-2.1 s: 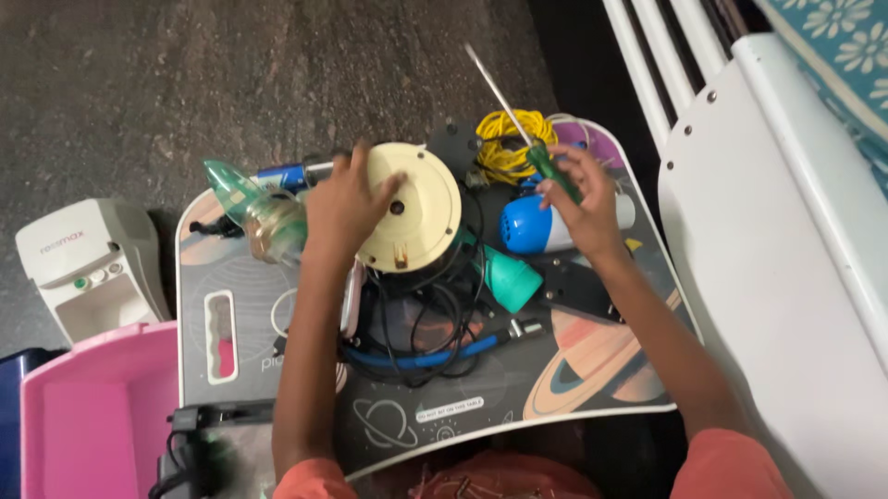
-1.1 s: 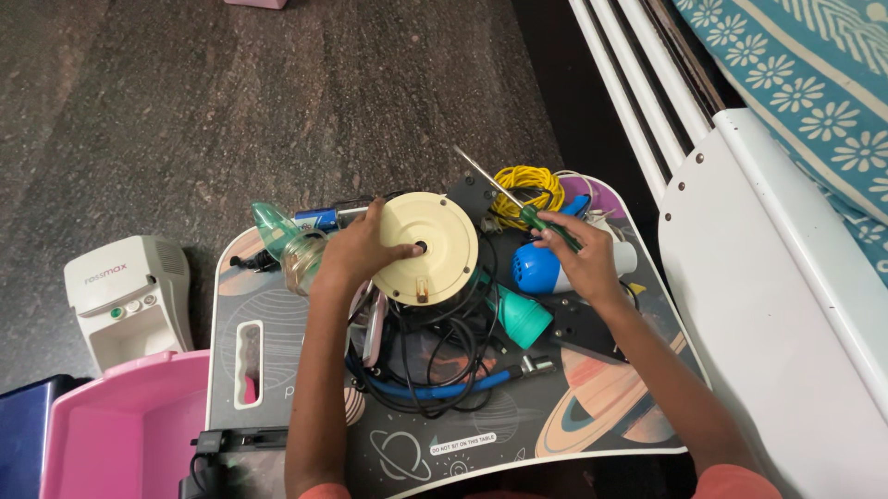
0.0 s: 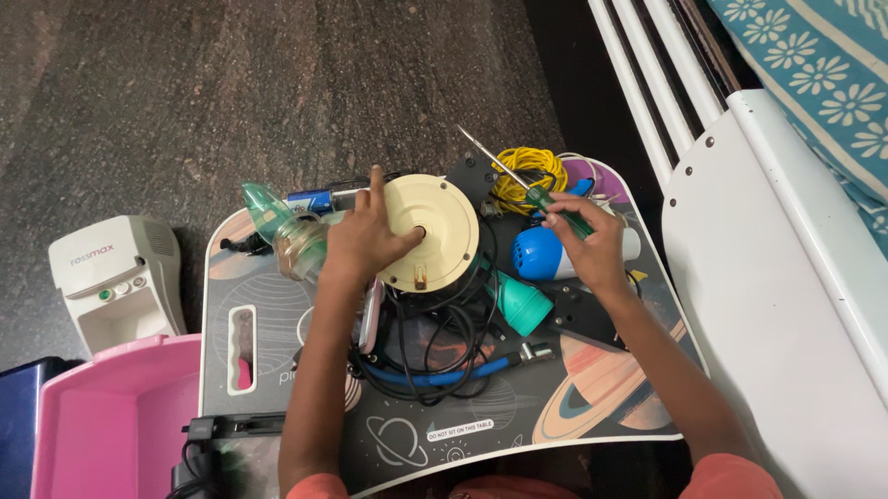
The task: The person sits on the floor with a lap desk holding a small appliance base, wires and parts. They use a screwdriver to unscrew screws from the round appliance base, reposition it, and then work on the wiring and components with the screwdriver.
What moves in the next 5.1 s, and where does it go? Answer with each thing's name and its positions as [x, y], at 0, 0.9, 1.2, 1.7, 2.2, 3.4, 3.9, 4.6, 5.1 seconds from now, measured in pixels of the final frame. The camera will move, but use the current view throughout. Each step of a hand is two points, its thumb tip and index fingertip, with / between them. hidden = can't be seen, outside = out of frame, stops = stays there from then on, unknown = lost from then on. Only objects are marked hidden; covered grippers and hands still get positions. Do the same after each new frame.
left hand: [422, 236]/[369, 167] [423, 233]/[395, 165] [425, 233]/[395, 165] [422, 237]/[401, 170] [425, 231]/[402, 168] [425, 229]/[407, 161] [426, 229]/[407, 164] [426, 228]/[404, 160] [413, 224]/[417, 166]

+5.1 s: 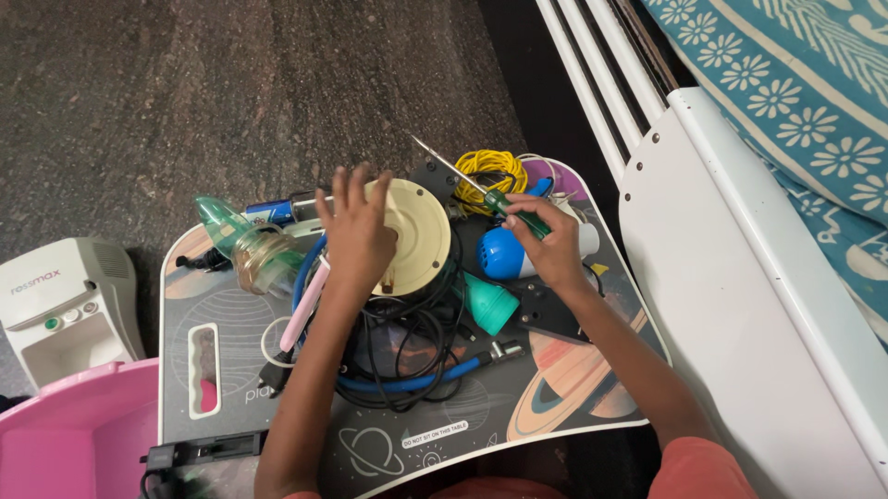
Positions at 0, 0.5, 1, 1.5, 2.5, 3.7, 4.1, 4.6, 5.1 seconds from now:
green-handled screwdriver: [487, 195] [491, 186] [490, 188] [491, 187] [605, 104] [645, 161] [648, 160] [659, 154] [695, 132]
left hand: [384, 233]/[384, 174] [381, 231]/[365, 169] [386, 242]/[369, 174] [390, 242]/[368, 174] [396, 236]/[369, 167] [400, 230]/[358, 156] [405, 230]/[366, 167] stops
right hand: [510, 217]/[508, 208] [520, 212]/[516, 206] [516, 216]/[515, 208] [520, 215]/[517, 208] [671, 151]/[712, 127] [755, 181]/[848, 152] [758, 179]/[848, 149] [772, 182]/[855, 158] [812, 183]/[796, 154]

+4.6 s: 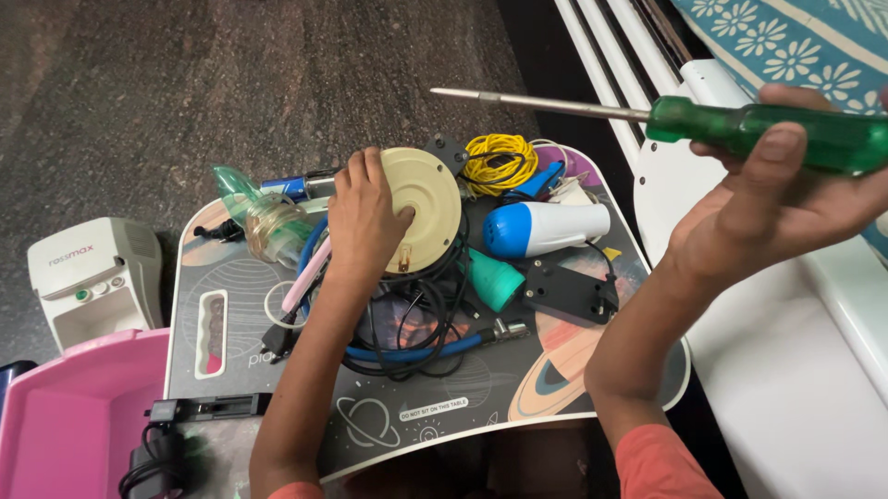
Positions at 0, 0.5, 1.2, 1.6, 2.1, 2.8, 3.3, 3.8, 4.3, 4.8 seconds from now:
green-handled screwdriver: [659, 118] [693, 87] [699, 74] [682, 86] [570, 146] [560, 128] [554, 158] [537, 163] [540, 167] [544, 177]
left hand: [411, 212]/[373, 150] [411, 214]/[372, 150] [414, 214]/[372, 149] [412, 215]/[372, 149] [409, 218]/[392, 146] [407, 216]/[389, 144] [404, 214]/[387, 144] [404, 211]/[379, 142] [408, 213]/[387, 141] [406, 211]/[387, 141]
right hand: [778, 135]/[871, 111] [817, 127]/[803, 107] [820, 121]/[809, 88] [808, 118]/[798, 96] [625, 134]/[670, 87] [613, 124]/[663, 71] [582, 154]/[638, 132] [560, 172]/[583, 134] [566, 171]/[595, 145] [572, 187]/[589, 156]

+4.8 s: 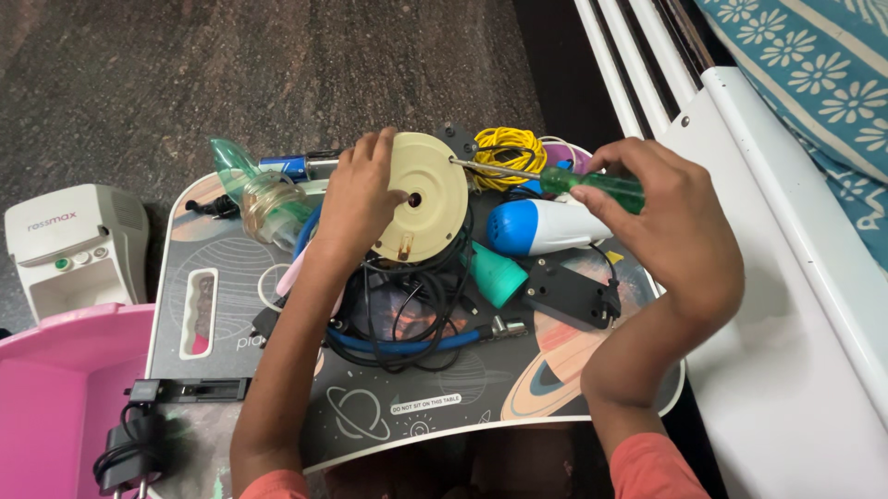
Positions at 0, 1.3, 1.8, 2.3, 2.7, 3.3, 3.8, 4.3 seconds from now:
left hand: [404, 202]/[390, 129] [420, 214]/[386, 129] [412, 203]/[396, 136] [412, 197]/[411, 144] [414, 201]/[413, 146] stops
right hand: [578, 191]/[598, 162] [569, 195]/[578, 144] [565, 193]/[574, 141] [565, 191]/[574, 140] [562, 189]/[571, 138] [558, 189]/[565, 138] stops

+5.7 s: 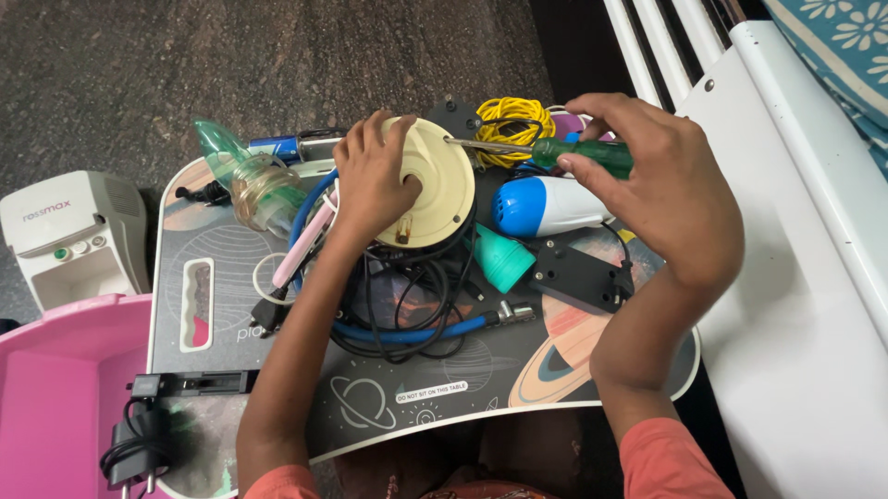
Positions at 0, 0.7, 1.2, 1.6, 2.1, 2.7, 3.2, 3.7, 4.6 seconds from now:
green-handled screwdriver: [541, 152] [525, 86] [506, 77] [497, 61] [520, 54] [490, 69] [507, 67] [479, 84] [530, 58]
round cream appliance base: [413, 183] [409, 181] [411, 179] [419, 179] [406, 184] [410, 196] stops
left hand: [411, 181]/[409, 119] [461, 180]/[464, 146] [468, 133]/[455, 119] [472, 128]/[461, 115] [453, 132]/[449, 123] [450, 150]/[449, 138] [455, 165]/[453, 140] [448, 160]/[447, 147] [465, 173]/[469, 148]
right hand: [560, 163]/[574, 105] [562, 77]/[602, 8] [537, 61]/[563, 9] [502, 44]/outside [546, 27]/outside [470, 71]/outside [503, 46]/outside [481, 104]/[516, 22] [562, 41]/outside

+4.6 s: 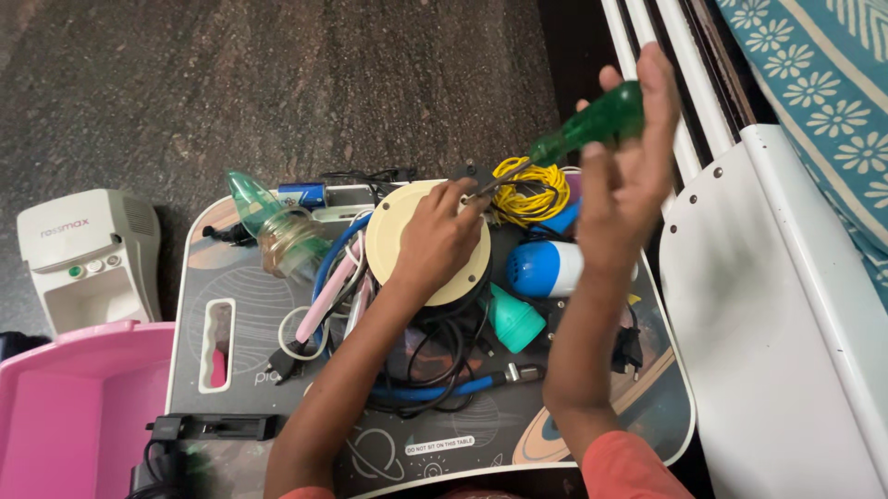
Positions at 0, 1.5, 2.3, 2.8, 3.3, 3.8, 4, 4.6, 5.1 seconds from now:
green-handled screwdriver: [552, 147] [558, 138] [538, 148] [533, 154] [540, 147] [531, 148] [536, 147] [534, 149] [540, 140]
left hand: [477, 223]/[483, 200] [478, 221]/[485, 198] [475, 221]/[481, 197] [478, 225]/[482, 199] [480, 223]/[484, 198] [478, 223]/[487, 197] [477, 228]/[487, 206] [494, 209]/[475, 191] [498, 191]/[482, 186]
right hand: [583, 136]/[645, 74] [594, 111]/[659, 73] [553, 142]/[615, 91] [550, 159]/[619, 71] [550, 137]/[637, 65] [530, 147]/[607, 73] [538, 143]/[619, 62] [529, 140]/[619, 67] [533, 116]/[629, 65]

